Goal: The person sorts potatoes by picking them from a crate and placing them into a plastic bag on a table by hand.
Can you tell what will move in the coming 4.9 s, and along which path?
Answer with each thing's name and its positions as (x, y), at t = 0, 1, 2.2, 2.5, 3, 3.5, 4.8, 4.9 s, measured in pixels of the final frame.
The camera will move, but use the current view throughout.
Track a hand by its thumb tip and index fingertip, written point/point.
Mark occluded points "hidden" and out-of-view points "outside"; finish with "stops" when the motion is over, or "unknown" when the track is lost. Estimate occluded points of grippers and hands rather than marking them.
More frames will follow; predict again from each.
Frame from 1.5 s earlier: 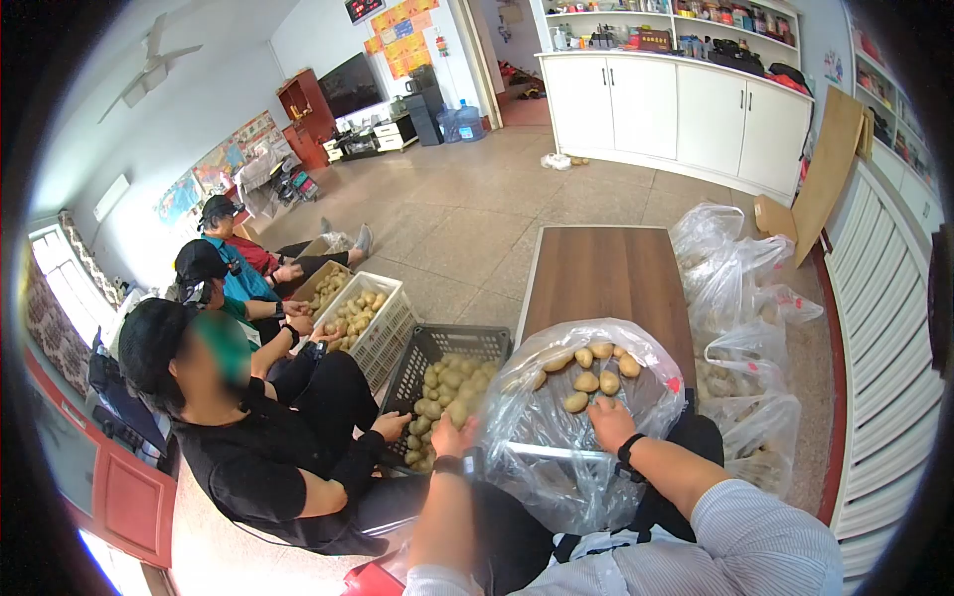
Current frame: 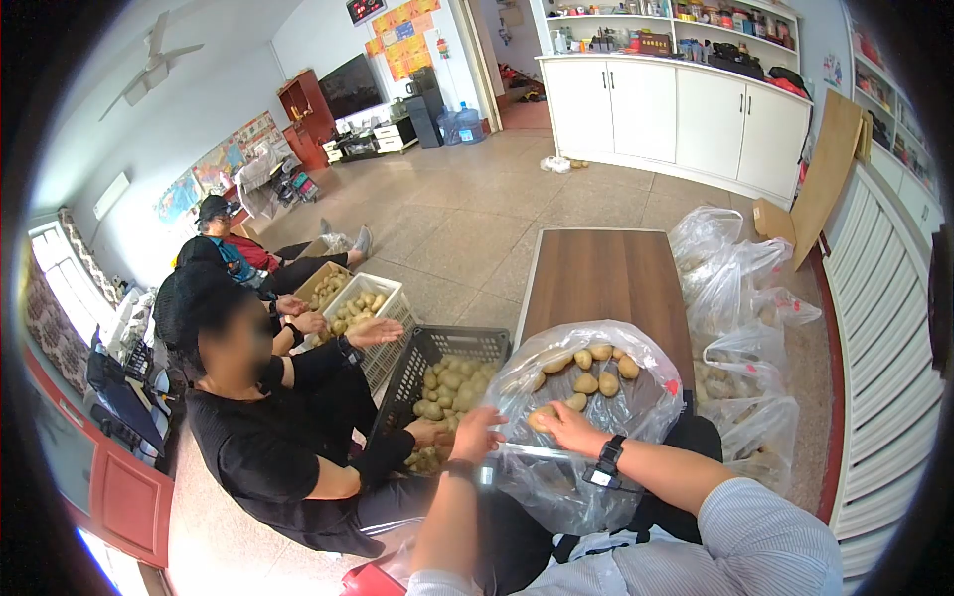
yellow potato: (543, 419) (450, 419) hidden hidden hidden hidden hidden hidden
yellow potato: (608, 383) (608, 383) (608, 383) (608, 383) (608, 383) (612, 385) (522, 427) (520, 422)
left hand: (488, 409)/(496, 412) (461, 415)/(453, 414) (519, 420)/(524, 425) (524, 420)/(525, 422) (515, 410)/(515, 411) (514, 406)/(518, 409) (523, 407)/(532, 417) (518, 405)/(529, 414)
right hand: (540, 418)/(547, 410) (587, 473)/(591, 443) (568, 488)/(575, 484) (566, 499)/(573, 493) (576, 427)/(579, 415) (604, 413)/(601, 396) (530, 417)/(531, 411) (535, 417)/(536, 410)

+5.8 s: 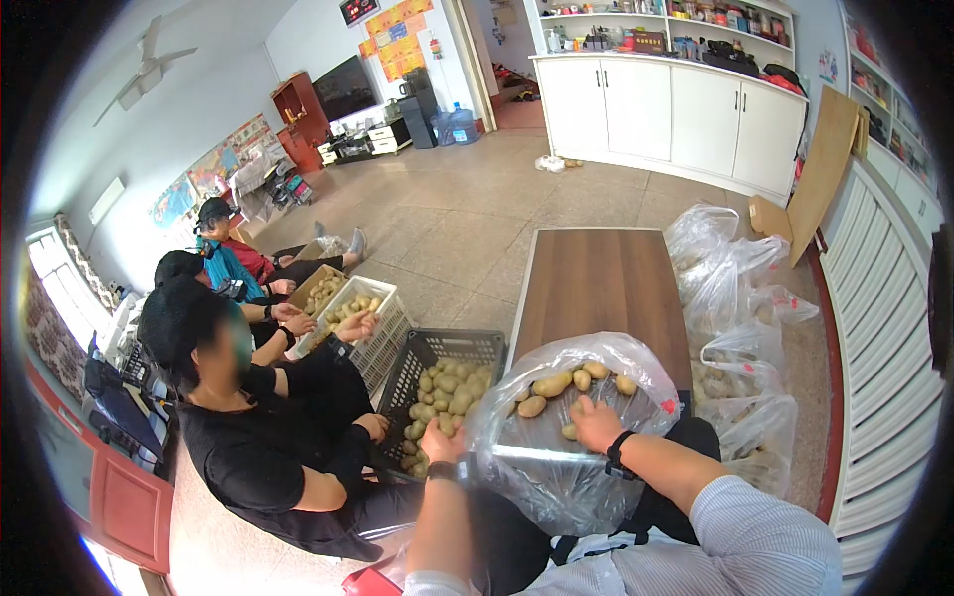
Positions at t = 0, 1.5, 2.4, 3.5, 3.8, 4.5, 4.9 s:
yellow potato: (571, 432) hidden hidden (535, 427) (505, 415) (438, 423) (437, 429)
left hand: (449, 420)/(441, 419) outside outside (527, 410)/(541, 413) (493, 403)/(505, 404) (425, 417)/(431, 414) (428, 422)/(432, 417)
right hand: (581, 426)/(578, 416) (586, 452)/(579, 446) (589, 455)/(579, 445) (534, 415)/(533, 421) (554, 424)/(554, 413) (583, 422)/(573, 412) (590, 435)/(584, 428)

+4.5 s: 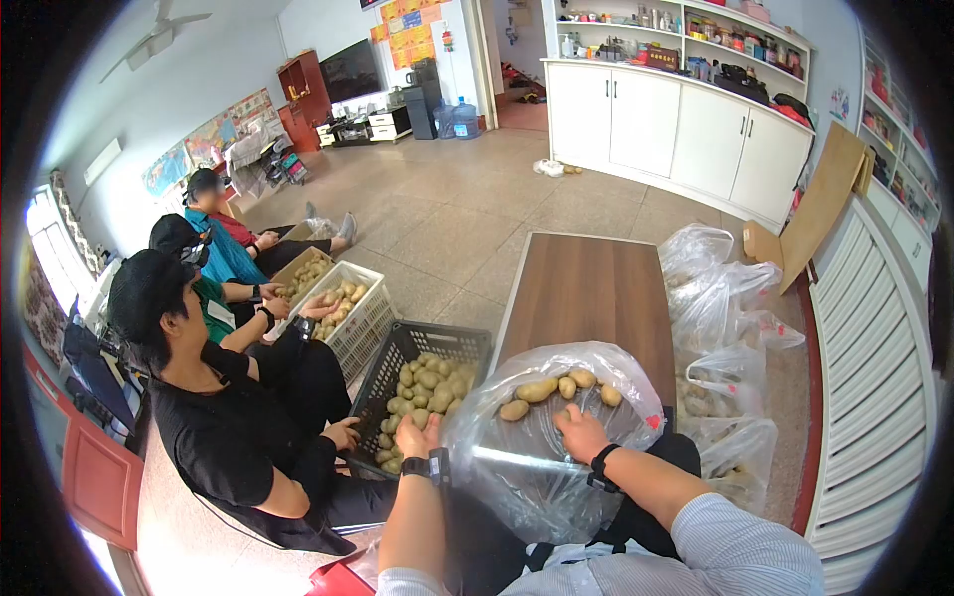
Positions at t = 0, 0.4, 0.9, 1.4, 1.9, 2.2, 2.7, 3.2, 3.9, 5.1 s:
yellow potato: (562, 417) (567, 432) (573, 449) (569, 446) (528, 438) (518, 444) (505, 428) (438, 414) (429, 421) hidden
left hand: (406, 413)/(412, 410) (408, 418)/(412, 413) (431, 429)/(413, 436) (406, 414)/(417, 413) (479, 412)/(488, 414) (497, 419)/(504, 419) (490, 411)/(501, 415) (445, 419)/(431, 409) (423, 423)/(421, 422) (425, 423)/(425, 426)
right hand: (568, 430)/(558, 420) (573, 444)/(567, 436) (570, 457)/(568, 439) (558, 450)/(563, 432) (522, 425)/(519, 439) (512, 421)/(512, 445) (521, 416)/(519, 436) (579, 403)/(589, 389) (579, 390)/(586, 379) (579, 412)/(593, 386)

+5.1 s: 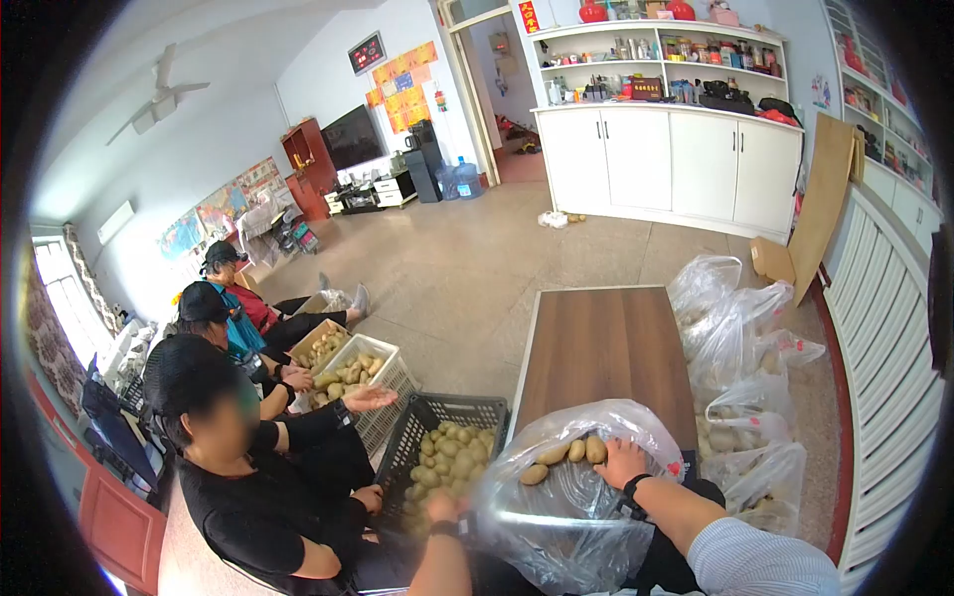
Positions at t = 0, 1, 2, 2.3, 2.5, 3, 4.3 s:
yellow potato: (595, 448) (585, 486) (569, 492) (531, 494) (521, 493) (474, 484) (441, 499)
yellow potato: (626, 454) (626, 454) (626, 454) (626, 454) (626, 454) (626, 454) (599, 484)
left hand: (447, 490)/(447, 492) (452, 500)/(447, 499) (461, 481)/(465, 484) (490, 486)/(500, 486) (504, 485)/(518, 484) (468, 480)/(476, 476) (442, 488)/(440, 492)
right hand: (598, 469)/(610, 442) (588, 489)/(587, 480) (568, 496)/(567, 484) (531, 497)/(531, 477) (515, 496)/(517, 475) (555, 497)/(556, 475) (602, 505)/(598, 490)

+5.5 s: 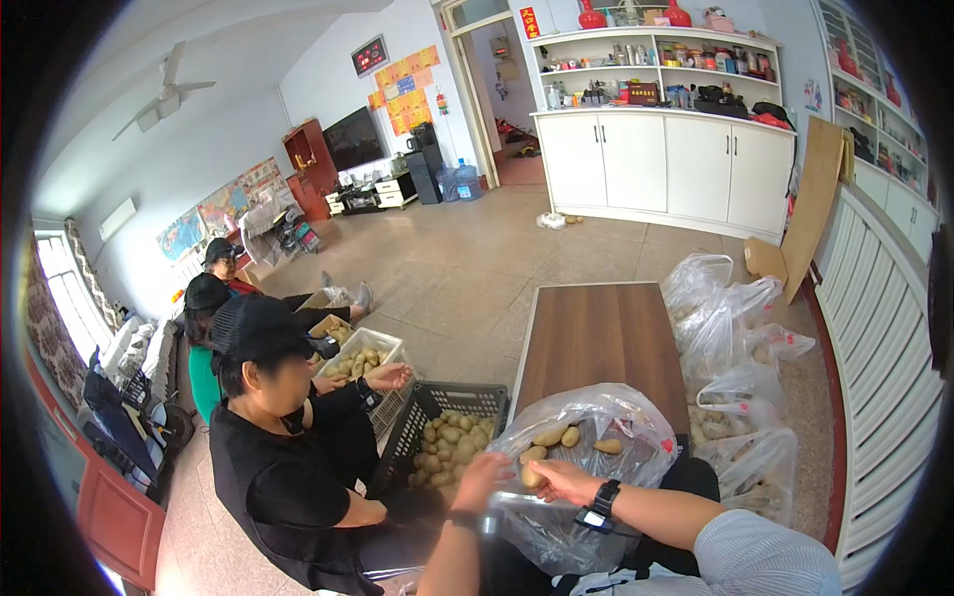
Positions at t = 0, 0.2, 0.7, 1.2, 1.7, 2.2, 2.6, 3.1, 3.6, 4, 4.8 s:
yellow potato: (532, 474) (523, 473) (498, 463) (458, 462) hidden hidden hidden hidden hidden hidden hidden
small tapered potato: (608, 446) (608, 446) (608, 446) (604, 444) (598, 457) (591, 471) (583, 482) (570, 476) (528, 470) (520, 459) (449, 466)
left hand: (499, 458)/(504, 456) (520, 464)/(519, 454) (491, 452)/(510, 458) (458, 460)/(457, 460) (446, 466)/(451, 468) (450, 474)/(449, 478) (445, 473)/(449, 477) (453, 460)/(457, 462) (520, 460)/(525, 462) (515, 457)/(521, 457) (456, 468)/(450, 470)
right hand: (533, 464)/(526, 477) (526, 456)/(521, 477) (551, 462)/(556, 462) (603, 457)/(607, 440) (600, 468)/(595, 461) (593, 482)/(593, 470) (577, 487)/(584, 481) (562, 478)/(563, 480) (529, 457)/(525, 476) (536, 452)/(535, 467) (588, 442)/(593, 421)

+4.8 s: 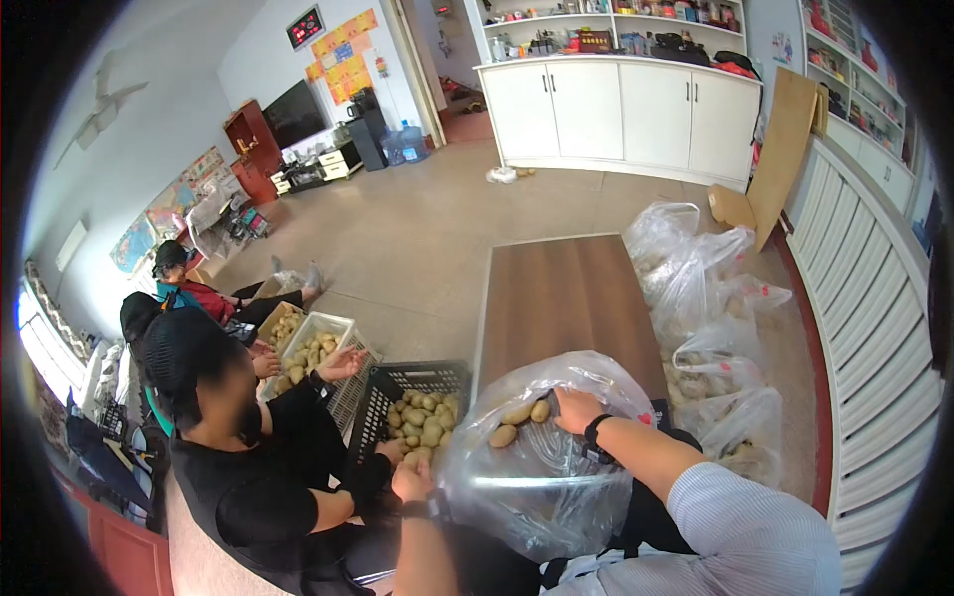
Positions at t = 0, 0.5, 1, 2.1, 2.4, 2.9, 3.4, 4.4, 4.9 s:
yellow potato: (540, 410) (540, 410) hidden (557, 425) (562, 428) (559, 431) (559, 431) hidden hidden
yellow potato: hidden hidden hidden hidden hidden (515, 447) (478, 455) (422, 459) (420, 461)
left hand: (422, 458)/(418, 461) (401, 463)/(406, 458) (424, 467)/(413, 465) (416, 456)/(412, 452) (417, 459)/(418, 455) (444, 454)/(447, 453) (458, 446)/(477, 452) (418, 453)/(420, 452) (424, 456)/(422, 461)
right hand: (560, 418)/(562, 394) (549, 419)/(549, 403) (540, 417)/(540, 411) (565, 446)/(553, 438) (570, 445)/(558, 430) (512, 459)/(508, 441) (471, 466)/(469, 447) (557, 432)/(547, 411) (556, 439)/(546, 423)

